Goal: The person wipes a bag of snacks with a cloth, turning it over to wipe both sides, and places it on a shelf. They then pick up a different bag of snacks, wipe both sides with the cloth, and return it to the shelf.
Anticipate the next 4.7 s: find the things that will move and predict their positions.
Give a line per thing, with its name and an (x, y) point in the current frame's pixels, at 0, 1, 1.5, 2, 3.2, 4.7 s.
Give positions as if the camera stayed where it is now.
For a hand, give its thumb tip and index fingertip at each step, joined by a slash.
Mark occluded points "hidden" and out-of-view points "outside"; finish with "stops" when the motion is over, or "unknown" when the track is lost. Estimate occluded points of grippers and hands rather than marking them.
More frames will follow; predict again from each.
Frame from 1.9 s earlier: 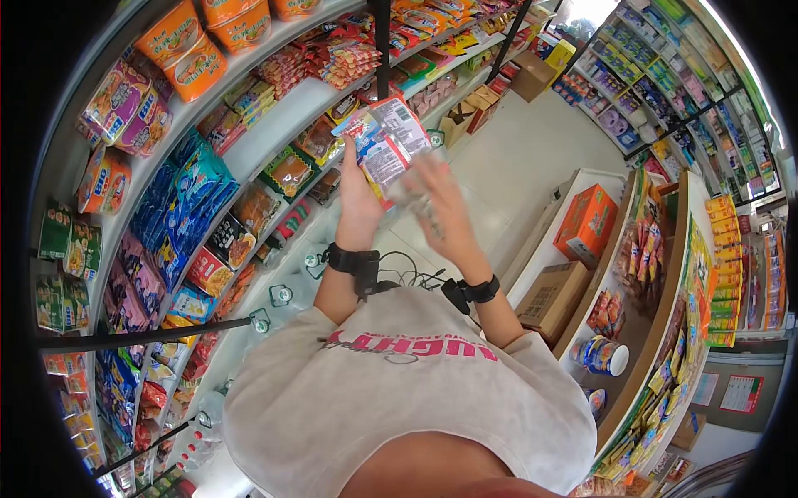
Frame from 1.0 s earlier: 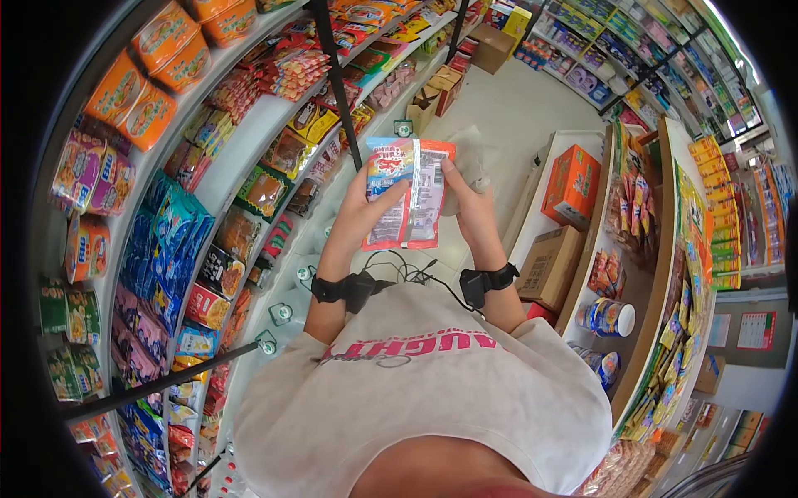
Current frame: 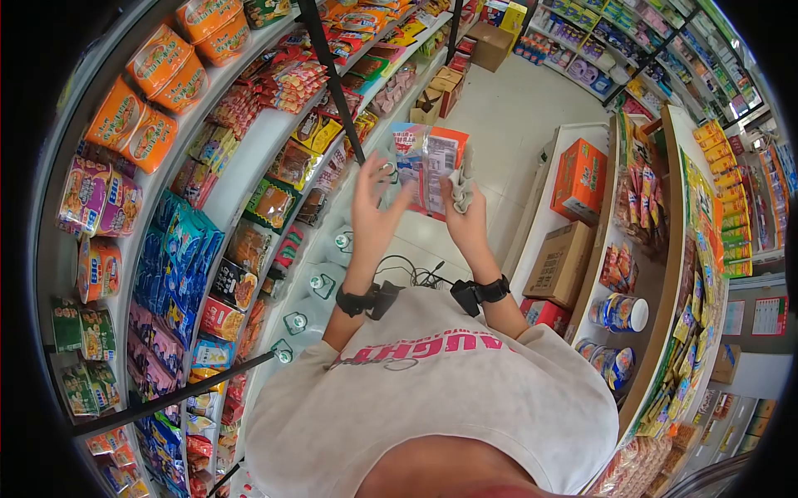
red and blue snack bag: (429, 168) (393, 167) (375, 205) (338, 203) (444, 183) (580, 159)
gray cloth: (463, 184) (419, 192) (396, 176) (329, 204) (530, 199) (618, 165)
left hand: (408, 185)/(378, 154) (381, 186)/(377, 163) (313, 194)/(334, 184) (286, 223)/(271, 203) (468, 204)/(466, 189) (586, 136)/(585, 139)
right hand: (437, 191)/(440, 177) (400, 196)/(405, 172) (385, 188)/(382, 176) (312, 221)/(313, 207) (521, 207)/(516, 193) (605, 147)/(599, 149)

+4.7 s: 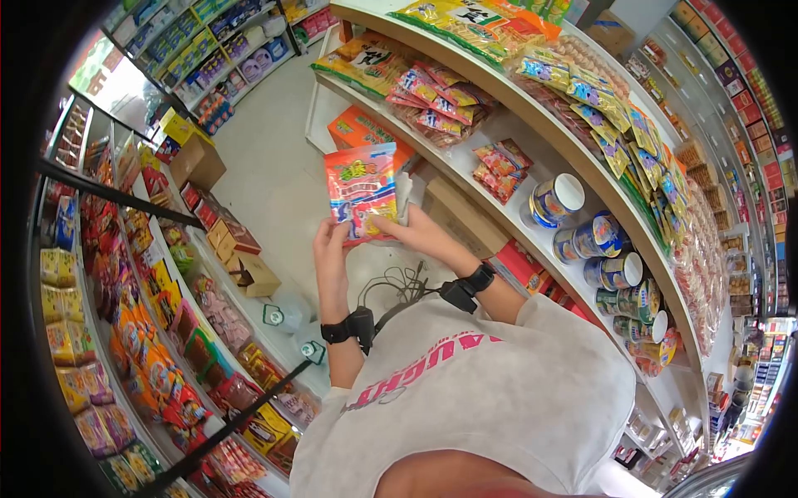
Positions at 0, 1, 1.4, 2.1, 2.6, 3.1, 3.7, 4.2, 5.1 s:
red and blue snack bag: (363, 192) (426, 92) (419, 93) stops
gray cloth: (404, 197) (465, 95) (439, 126) (354, 238) (376, 313) (357, 460) outside outside outside
left hand: (345, 221)/(348, 220) (426, 75)/(422, 78) (336, 127)/(344, 126) (340, 271)/(338, 263) (370, 345)/(368, 337) (367, 482)/(363, 474) outside outside outside
right hand: (374, 220)/(370, 210) (470, 80)/(468, 83) (440, 117)/(440, 114) (352, 223)/(346, 214) (371, 306)/(359, 299) (350, 462)/(341, 451) outside outside outside

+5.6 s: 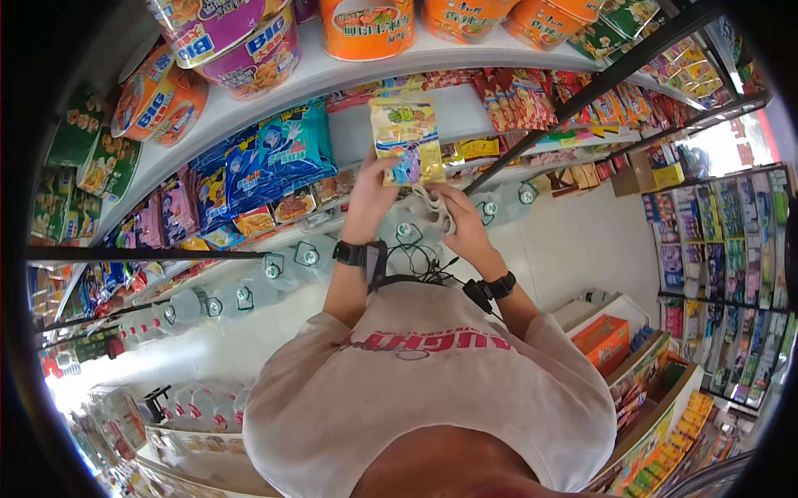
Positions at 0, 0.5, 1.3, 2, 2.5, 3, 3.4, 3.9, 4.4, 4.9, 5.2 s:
gray cloth: (430, 209) (422, 189) (571, 331) (591, 328) (601, 349) (602, 378) (603, 341) (593, 360) (583, 367) (556, 359) (574, 360)
yellow snack bag: (407, 141) (420, 159) (541, 286) (532, 324) (554, 338) (588, 350) (550, 352) (552, 320) (578, 320) (545, 295) (544, 311)
left hand: (403, 168)/(400, 141) (408, 178)/(423, 163) (548, 306)/(543, 284) (575, 334)/(572, 311) (578, 356)/(576, 338) (589, 384)/(605, 353) (580, 361)/(575, 359) (573, 326)/(589, 325) (579, 351)/(584, 317) (552, 302)/(571, 298) (556, 303)/(570, 299)
right hand: (442, 222)/(431, 192) (421, 202)/(431, 163) (564, 329)/(556, 313) (583, 345)/(596, 324) (608, 353)/(597, 336) (600, 382)/(610, 366) (602, 357)/(611, 336) (579, 370)/(604, 355) (580, 357)/(580, 343) (548, 363)/(567, 348) (559, 360)/(563, 341)

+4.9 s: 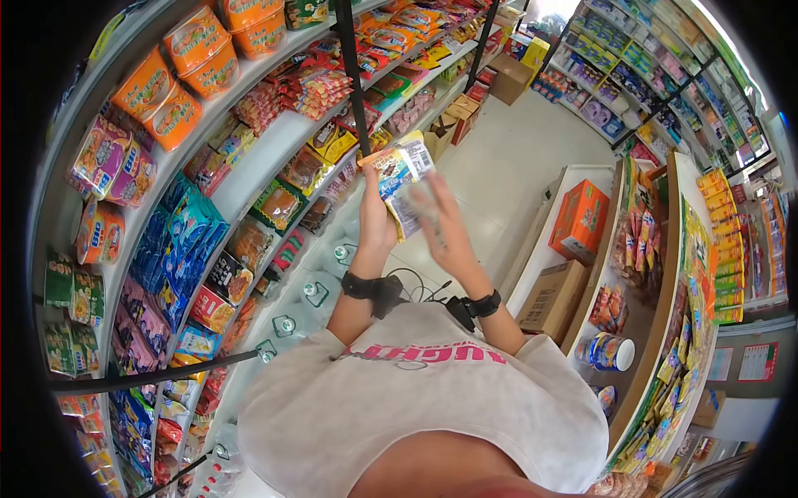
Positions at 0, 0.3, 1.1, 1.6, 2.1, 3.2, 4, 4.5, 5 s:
gray cloth: (423, 205) (454, 197) (407, 180) (423, 204) (516, 237) (634, 277) (622, 215) (648, 248) (648, 242)
yellow snack bag: (401, 182) (407, 191) (351, 194) (387, 197) (481, 184) (596, 258) (626, 209) (651, 243) (656, 241)
left hand: (365, 166)/(393, 155) (366, 163)/(392, 156) (311, 183)/(334, 174) (365, 202)/(378, 195) (472, 208)/(472, 195) (592, 247)/(597, 239) (619, 191)/(618, 189) (654, 226)/(652, 226) (651, 198)/(648, 204)
right hand: (422, 215)/(419, 187) (432, 206)/(431, 193) (398, 185)/(398, 170) (401, 197)/(406, 206) (507, 216)/(503, 216) (636, 272)/(631, 266) (628, 207)/(625, 209) (657, 243)/(655, 245) (656, 241)/(653, 243)

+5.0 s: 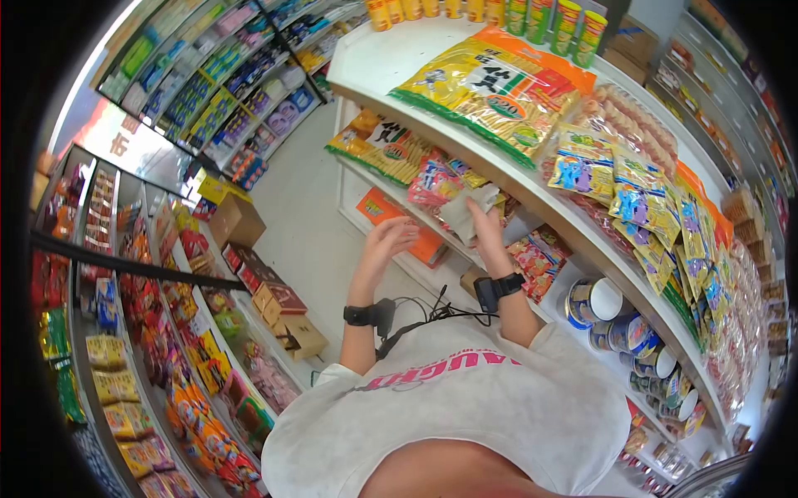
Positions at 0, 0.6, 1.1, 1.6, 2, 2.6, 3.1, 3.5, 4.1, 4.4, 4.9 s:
gray cloth: (466, 212) (390, 329) (381, 403) (406, 461) outside outside outside outside outside outside outside
left hand: (399, 225)/(409, 220) (340, 360)/(346, 345) (368, 417)/(366, 409) (408, 476)/(400, 468) outside outside outside outside outside outside outside
right hand: (468, 199)/(468, 195) (385, 315)/(383, 304) (378, 395)/(373, 382) (399, 456)/(392, 445) outside outside outside outside outside outside outside

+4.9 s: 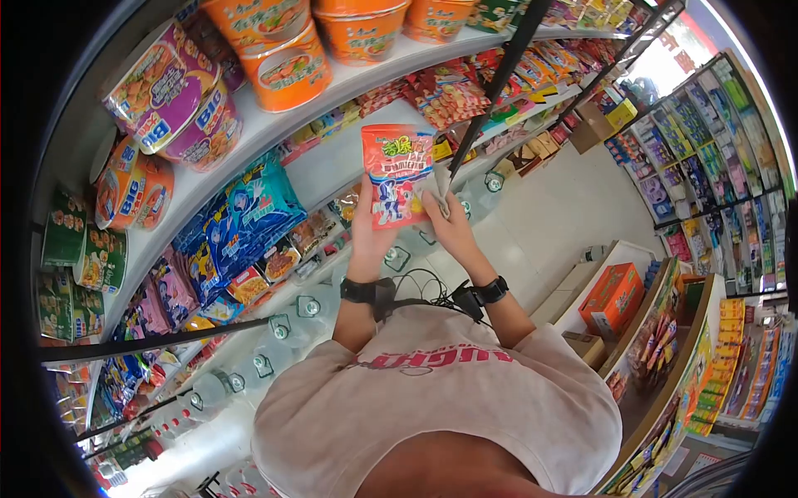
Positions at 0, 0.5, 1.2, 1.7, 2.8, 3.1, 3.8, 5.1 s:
gray cloth: (435, 189) (554, 245) (594, 280) (577, 291) (580, 278) (585, 290) (579, 304) (579, 279)
red and blue snack bag: (400, 174) (529, 250) (572, 314) (555, 297) (561, 290) (566, 290) (561, 310) (537, 312)
left hand: (364, 178)/(386, 163) (517, 229)/(517, 216) (571, 282)/(568, 280) (552, 265)/(562, 260) (557, 254)/(564, 254) (554, 256)/(541, 232) (562, 274)/(572, 266) (538, 275)/(537, 270)
right hand: (427, 198)/(424, 189) (554, 243)/(549, 235) (595, 280)/(587, 268) (562, 302)/(587, 272) (580, 279)/(565, 269) (574, 292)/(567, 283) (568, 309)/(595, 276) (571, 280)/(563, 270)

